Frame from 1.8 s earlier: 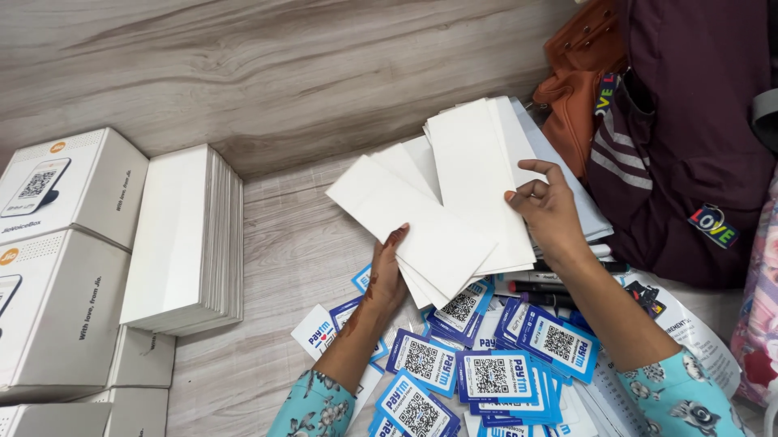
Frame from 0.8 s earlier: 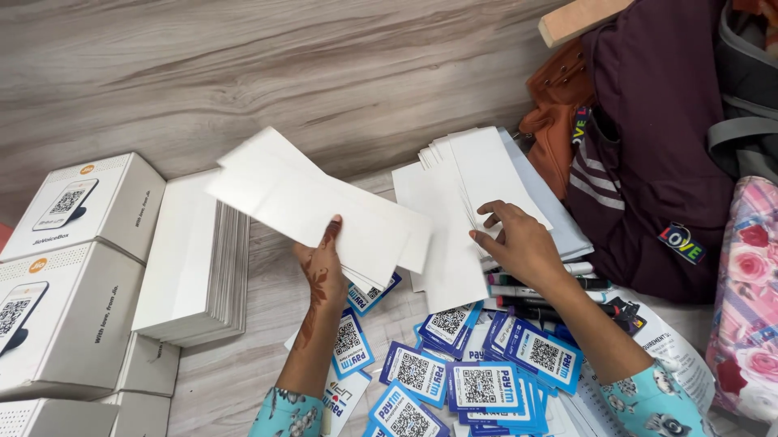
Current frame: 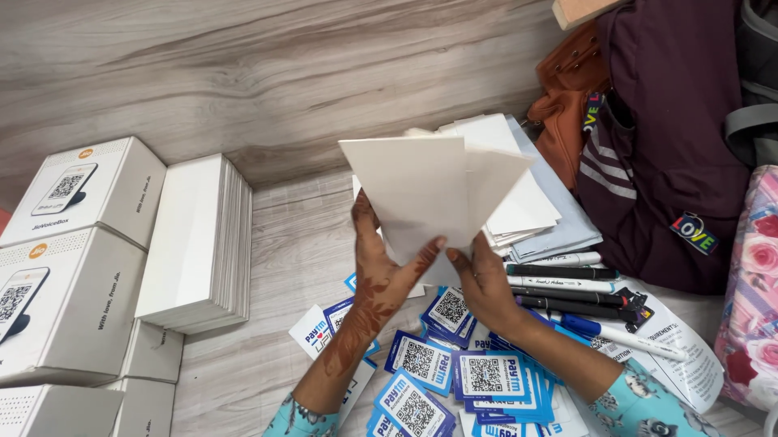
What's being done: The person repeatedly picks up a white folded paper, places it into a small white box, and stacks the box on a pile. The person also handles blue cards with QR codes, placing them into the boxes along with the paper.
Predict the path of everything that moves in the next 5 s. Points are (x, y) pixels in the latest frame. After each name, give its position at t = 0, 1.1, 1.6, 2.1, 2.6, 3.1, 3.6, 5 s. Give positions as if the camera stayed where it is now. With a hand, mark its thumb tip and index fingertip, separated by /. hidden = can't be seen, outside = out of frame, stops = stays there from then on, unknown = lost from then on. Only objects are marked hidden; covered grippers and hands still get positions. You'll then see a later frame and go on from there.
bunch of white envelopes: (419, 197) (407, 252) (454, 217) (202, 223) (186, 227) (180, 235) stops
bunch of white envelopes: (382, 251) (382, 251) (382, 251) (382, 251) (382, 251) (382, 251) (382, 251) (377, 224)
left hand: (450, 244)/(373, 181) (439, 319)/(401, 189) (470, 318)/(414, 211) (248, 239)/(187, 217) (227, 239)/(177, 234) (240, 223)/(213, 198) (421, 376)/(425, 341) (416, 282)/(376, 229)
right hand: (454, 255)/(454, 234) (419, 362)/(411, 257) (428, 351)/(406, 304) (407, 384)/(382, 324) (408, 393)/(381, 343) (410, 391)/(381, 346) (424, 295)/(415, 269) (429, 288)/(434, 241)

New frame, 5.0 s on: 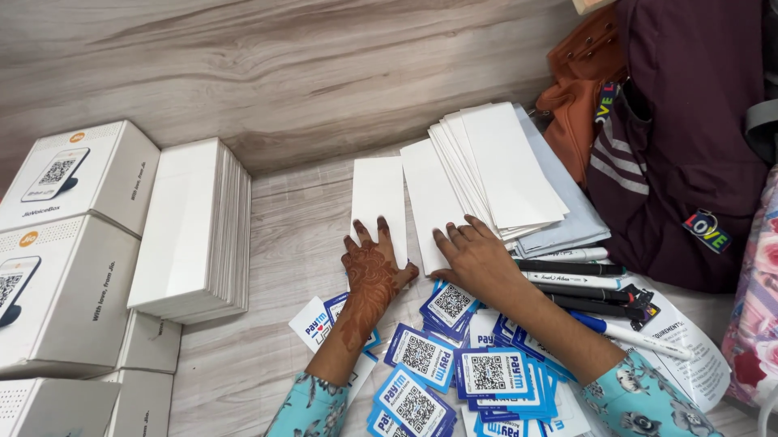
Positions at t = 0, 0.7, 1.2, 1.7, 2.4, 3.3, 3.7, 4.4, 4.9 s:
bunch of white envelopes: (379, 212) (390, 210) (350, 206) (354, 207) (400, 211) (362, 174) (413, 196) (432, 219) (428, 213)
left hand: (418, 272)/(378, 218) (383, 212)/(396, 215) (346, 203)/(347, 201) (346, 199)/(354, 206) (397, 214)/(383, 221) (425, 242)/(396, 186) (454, 292)/(423, 188) (458, 304)/(421, 180) (454, 296)/(416, 179)
right hand: (432, 278)/(437, 230) (426, 286)/(418, 255) (435, 277)/(436, 231) (439, 259)/(429, 234) (458, 234)/(464, 200) (414, 303)/(424, 219) (420, 319)/(424, 219) (420, 325)/(413, 256) (413, 324)/(421, 231)

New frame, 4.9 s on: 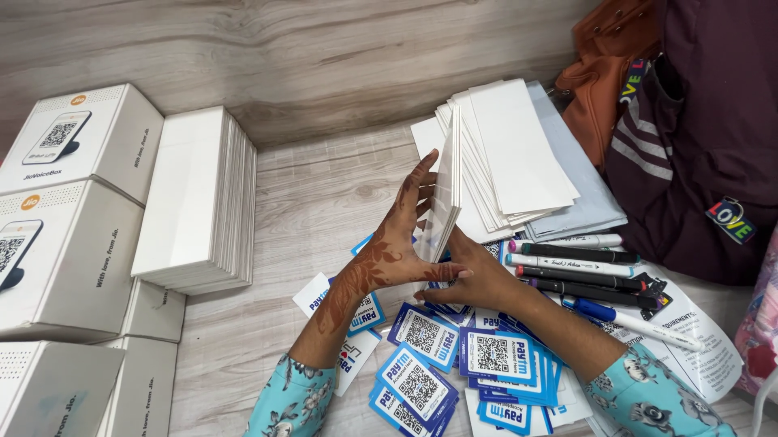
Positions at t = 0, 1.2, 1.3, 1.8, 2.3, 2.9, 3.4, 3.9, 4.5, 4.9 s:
bunch of white envelopes: (444, 188) (425, 167) (349, 172) (201, 188) (195, 182) (186, 191) (181, 187) stops
left hand: (466, 275)/(432, 154) (392, 268)/(357, 176) (349, 245)/(296, 169) (232, 204)/(171, 192) (229, 196)/(176, 183) (223, 158)/(185, 122) (222, 224)/(245, 190) (201, 277)/(223, 244) (209, 273)/(227, 253) (304, 266)/(312, 235)
right hand: (421, 302)/(433, 209) (419, 309)/(411, 238) (417, 305)/(402, 246) (417, 309)/(403, 273) (415, 312)/(401, 276) (418, 307)/(403, 274) (418, 309)/(404, 274) (417, 311)/(405, 278) (417, 311)/(405, 280) (424, 282)/(414, 255)

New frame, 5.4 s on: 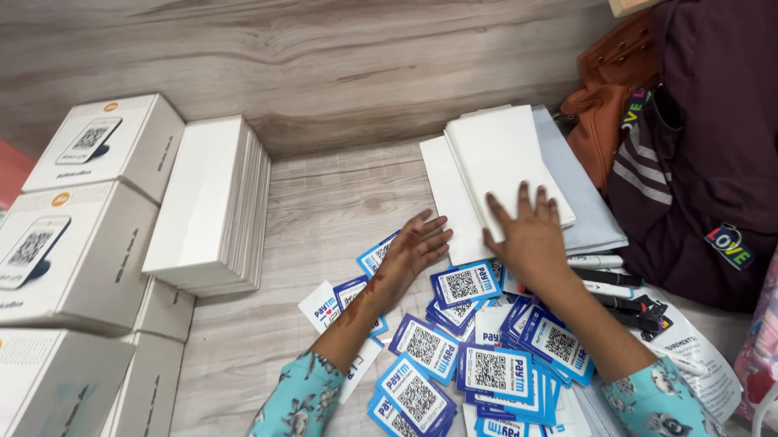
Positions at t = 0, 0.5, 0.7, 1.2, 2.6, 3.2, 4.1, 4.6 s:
bunch of white envelopes: (511, 168) (406, 231) (412, 230) (439, 205) (438, 228) (433, 221) (443, 223) (440, 199)
left hand: (421, 226)/(428, 210) (422, 233)/(424, 231) (426, 235)/(417, 233) (446, 251)/(429, 236) (452, 317)/(419, 180) (460, 297)/(417, 182) (470, 299)/(422, 179) (462, 277)/(406, 167)
right hand: (480, 231)/(487, 192) (448, 257)/(453, 217) (458, 245)/(476, 206) (462, 248)/(469, 240) (427, 355)/(427, 310) (428, 354)/(422, 299) (427, 349)/(429, 322) (429, 339)/(429, 287)

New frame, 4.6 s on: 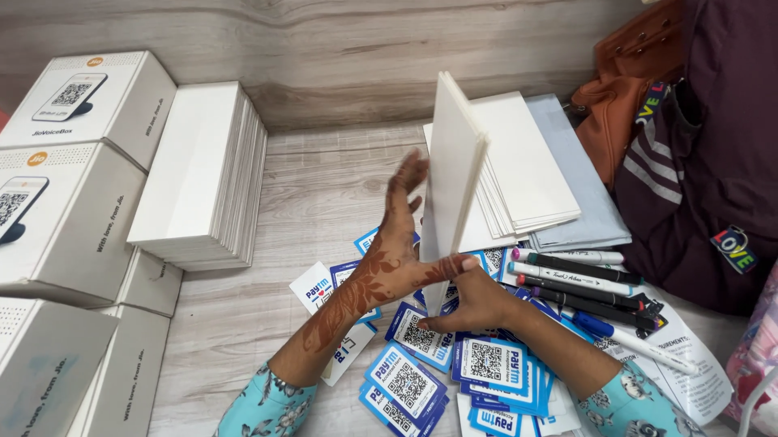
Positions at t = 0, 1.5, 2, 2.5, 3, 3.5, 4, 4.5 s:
bunch of white envelopes: (450, 188) (208, 160) (203, 160) (189, 166) stops
left hand: (471, 270)/(417, 154) (242, 173)/(181, 149) (242, 171)/(189, 155) (235, 151)/(233, 126) (238, 131)/(234, 109) (276, 144)/(259, 108) (217, 261)/(234, 216) (211, 258)/(223, 231)
right hand: (428, 330)/(429, 278) (409, 318)/(401, 285) (410, 315)/(400, 284) (410, 315)/(400, 283) (410, 312)/(403, 285) (410, 310)/(403, 284) (412, 310)/(403, 285) (415, 306)/(404, 279)

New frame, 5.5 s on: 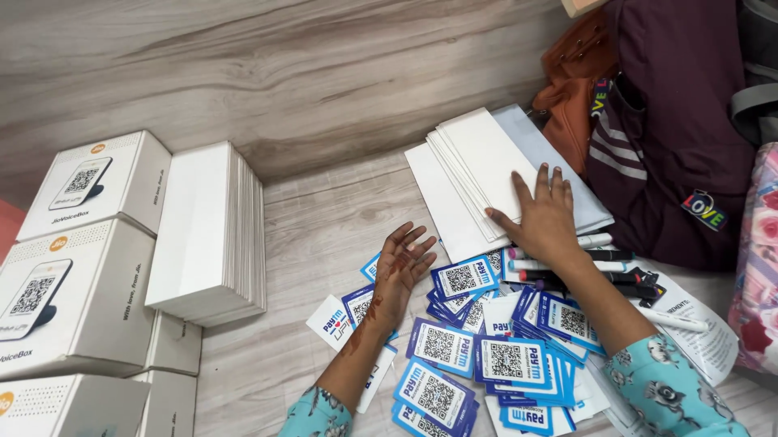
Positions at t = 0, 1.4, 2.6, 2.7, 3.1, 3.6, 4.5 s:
bunch of white envelopes: (496, 168) (397, 237) (424, 222) (417, 220) (418, 203) (186, 187) (186, 215)
left hand: (412, 246)/(413, 225) (404, 242)/(416, 238) (448, 309)/(415, 213) (445, 308)/(410, 212) (451, 279)/(401, 201) (238, 185)/(185, 216) (235, 198)/(192, 206)
right hand: (488, 208)/(514, 164) (487, 229)/(496, 192) (425, 328)/(427, 230) (426, 332)/(424, 232) (425, 334)/(422, 241) (417, 344)/(397, 297) (413, 338)/(400, 304)

